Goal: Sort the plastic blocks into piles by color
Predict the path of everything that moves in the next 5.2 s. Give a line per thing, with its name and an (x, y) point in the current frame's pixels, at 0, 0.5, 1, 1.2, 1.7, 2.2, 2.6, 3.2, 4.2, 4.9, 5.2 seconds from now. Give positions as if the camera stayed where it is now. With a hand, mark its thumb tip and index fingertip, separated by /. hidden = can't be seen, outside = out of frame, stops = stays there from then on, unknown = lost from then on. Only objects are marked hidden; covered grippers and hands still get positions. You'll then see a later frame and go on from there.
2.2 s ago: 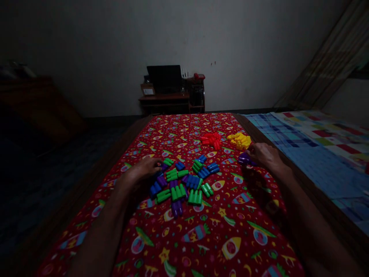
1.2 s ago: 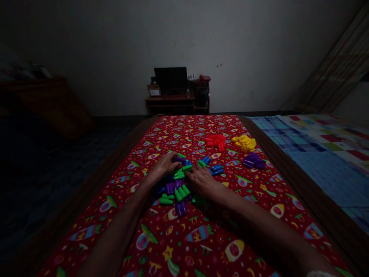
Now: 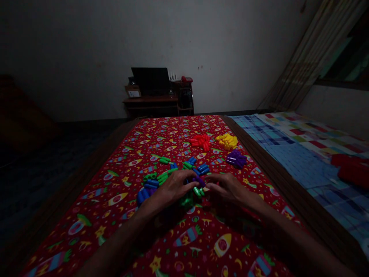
purple plastic block: (199, 182) (246, 154) (248, 164) (247, 163) (246, 163) hidden hidden hidden hidden hidden hidden
purple plastic block: (165, 189) (165, 189) (165, 189) (165, 189) (172, 171) (224, 143) (244, 154) hidden hidden hidden hidden
purple plastic block: (168, 214) (168, 214) (168, 214) (168, 214) (168, 214) (168, 214) (168, 214) (168, 214) (168, 214) (177, 185) (192, 176)
purple plastic block: (156, 196) (156, 196) (156, 196) hidden hidden hidden hidden hidden hidden hidden (176, 185)
left hand: (197, 183)/(198, 181) (172, 173)/(174, 166) (161, 176)/(164, 175) (157, 201)/(166, 192) (172, 176)/(175, 174) (174, 183)/(177, 180) (166, 198)/(172, 193) (171, 208)/(174, 192) (174, 197)/(178, 193) (174, 185)/(171, 184) (184, 187)/(185, 182)
right hand: (211, 183)/(209, 183) (247, 157)/(248, 157) (250, 160)/(251, 161) (237, 160)/(236, 161) (189, 178)/(185, 174) (225, 147)/(221, 143) (243, 152)/(244, 155) (237, 145)/(235, 147) (236, 148)/(234, 148) (219, 153)/(217, 158) (195, 180)/(190, 179)

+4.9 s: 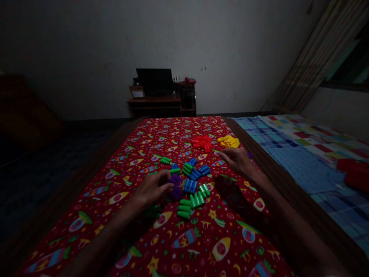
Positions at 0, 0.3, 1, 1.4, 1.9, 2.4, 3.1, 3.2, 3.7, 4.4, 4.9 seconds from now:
purple plastic block: (176, 187) (190, 178) (249, 157) hidden hidden hidden hidden hidden hidden hidden hidden
purple plastic block: hidden (175, 185) (176, 187) (176, 187) (177, 190) (210, 174) (245, 157) (244, 158) hidden hidden hidden
blue plastic block: hidden (144, 197) (144, 197) (144, 197) (144, 197) (144, 197) (144, 197) (144, 197) (146, 193) (136, 211) (136, 211)
wide green plastic block: (185, 209) (185, 209) (184, 205) (167, 189) hidden hidden (161, 189) (161, 189) (161, 189) (172, 197) (170, 202)
left hand: (173, 186)/(171, 185) (184, 188)/(185, 183) (184, 213)/(192, 203) (173, 195)/(179, 181) (171, 195)/(181, 185) (184, 192)/(186, 179) (155, 167)/(158, 165) (153, 167)/(156, 164) (156, 159)/(159, 155) (167, 181)/(174, 176) (171, 181)/(175, 178)
right hand: (220, 155)/(217, 160) (194, 182)/(190, 180) (250, 152)/(252, 160) (248, 151)/(246, 157) (247, 144)/(245, 148) (187, 196)/(177, 191) (248, 152)/(250, 156) (247, 153)/(250, 157) (199, 163)/(196, 158) (184, 193)/(175, 183) (196, 162)/(197, 164)

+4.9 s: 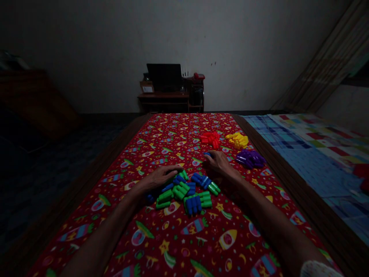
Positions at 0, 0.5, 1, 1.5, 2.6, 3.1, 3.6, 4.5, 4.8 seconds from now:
blue plastic block: (208, 155) (215, 157) hidden hidden hidden hidden hidden hidden hidden
blue plastic block: (205, 182) (205, 182) (205, 182) (206, 164) hidden hidden hidden hidden hidden
blue plastic block: (191, 187) (191, 187) (191, 187) (191, 187) (206, 162) hidden hidden hidden hidden
blue plastic block: (179, 179) (179, 179) (179, 179) (179, 179) (182, 180) (186, 170) (212, 153) (215, 156) hidden
blue plastic block: (168, 188) (168, 188) (168, 188) (168, 188) (168, 188) (168, 188) (168, 188) (169, 185) (178, 174)
left hand: (181, 173)/(184, 170) (179, 172)/(183, 170) (179, 172)/(183, 170) (180, 172)/(183, 170) (182, 183)/(184, 178) (186, 174)/(184, 170) (173, 179)/(173, 175) (167, 191)/(166, 187) (177, 179)/(179, 177)
right hand: (205, 156)/(205, 159) (195, 180)/(194, 176) (208, 165)/(204, 158) (206, 169)/(202, 164) (208, 166)/(205, 164) (199, 166)/(196, 164) (214, 154)/(212, 156) (188, 191)/(186, 194) (189, 181)/(182, 173)

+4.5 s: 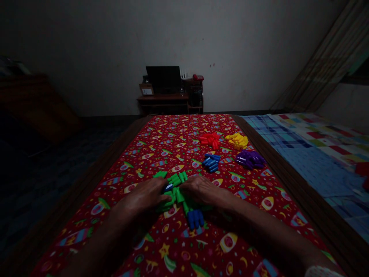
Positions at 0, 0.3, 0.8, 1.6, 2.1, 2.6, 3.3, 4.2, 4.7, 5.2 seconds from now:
purple plastic block: hidden hidden (156, 195) (156, 195) (156, 195) (156, 195) (155, 192) hidden hidden (162, 182)
wide blue plastic block: (195, 219) (195, 219) (195, 219) (195, 219) (195, 219) (195, 219) (195, 219) (187, 217) (190, 201) (191, 199)
blue plastic block: (168, 187) (178, 177) (197, 155) (194, 162) stops
blue plastic block: hidden hidden (161, 185) (174, 169) (219, 148) (215, 158) hidden hidden hidden hidden
blue plastic block: (149, 201) (149, 201) (149, 201) (149, 201) (149, 201) (149, 201) hidden (158, 177) (159, 171) (188, 184)
left hand: (167, 194)/(166, 189) (177, 181)/(178, 179) (157, 181)/(155, 180) (173, 173)/(171, 171) (173, 170)/(174, 169) (170, 173)/(173, 172) (165, 223)/(162, 191) (163, 175)/(162, 162) (160, 166)/(161, 159) (182, 176)/(187, 161)
right hand: (187, 194)/(186, 196) (188, 184)/(181, 175) (203, 161)/(200, 160) (204, 161)/(200, 159) (217, 152)/(213, 150) (216, 153)/(217, 159) (211, 212)/(198, 183) (186, 213)/(183, 204) (190, 210)/(183, 203) (185, 190)/(182, 185)

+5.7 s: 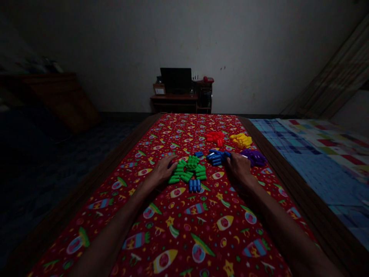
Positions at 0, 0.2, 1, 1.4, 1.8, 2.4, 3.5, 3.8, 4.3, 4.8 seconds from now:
purple plastic block: hidden hidden hidden hidden hidden hidden (172, 162) (199, 157) (246, 150) hidden
wide blue plastic block: (195, 185) (195, 185) (189, 180) (186, 177) (188, 173) (205, 155) hidden hidden hidden hidden
blue plastic block: (199, 155) (199, 155) (207, 147) (211, 143) hidden hidden hidden hidden hidden hidden
left hand: (179, 163)/(179, 158) (183, 171)/(184, 159) (192, 184)/(195, 177) (187, 179)/(190, 175) (188, 167)/(190, 165) (186, 163)/(187, 155) (175, 166)/(175, 159) (189, 169)/(189, 160) (181, 164)/(183, 162) (183, 181)/(184, 161)
right hand: (228, 158)/(229, 157) (223, 159)/(228, 162) (201, 158)/(194, 153) (211, 148)/(209, 141) (223, 150)/(223, 155) (207, 155)/(203, 154) (200, 164)/(197, 162) (193, 170)/(186, 166) (248, 150)/(243, 143) (236, 146)/(232, 142)

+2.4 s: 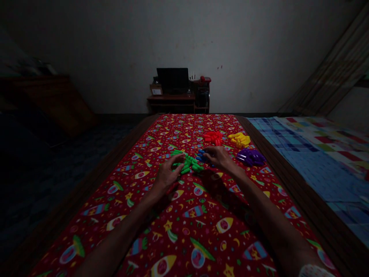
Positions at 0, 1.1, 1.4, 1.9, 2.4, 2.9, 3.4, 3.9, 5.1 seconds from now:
purple plastic block: hidden (169, 164) (197, 158) (244, 149) hidden hidden hidden hidden hidden
green plastic block: hidden hidden hidden hidden hidden hidden hidden (202, 183) (232, 181)
left hand: (184, 165)/(185, 156) (172, 168)/(172, 161) (187, 171)/(186, 162) (178, 166)/(181, 164) (182, 183)/(181, 162) (177, 160)/(175, 151) (188, 169)/(192, 168) (185, 173)/(190, 173) (185, 172)/(190, 173)
right hand: (205, 156)/(200, 155) (197, 165)/(194, 163) (191, 172)/(183, 168) (246, 150)/(241, 143) (234, 146)/(230, 142) (183, 168)/(185, 155) (199, 180)/(191, 169) (239, 176)/(235, 167) (235, 186)/(230, 179)

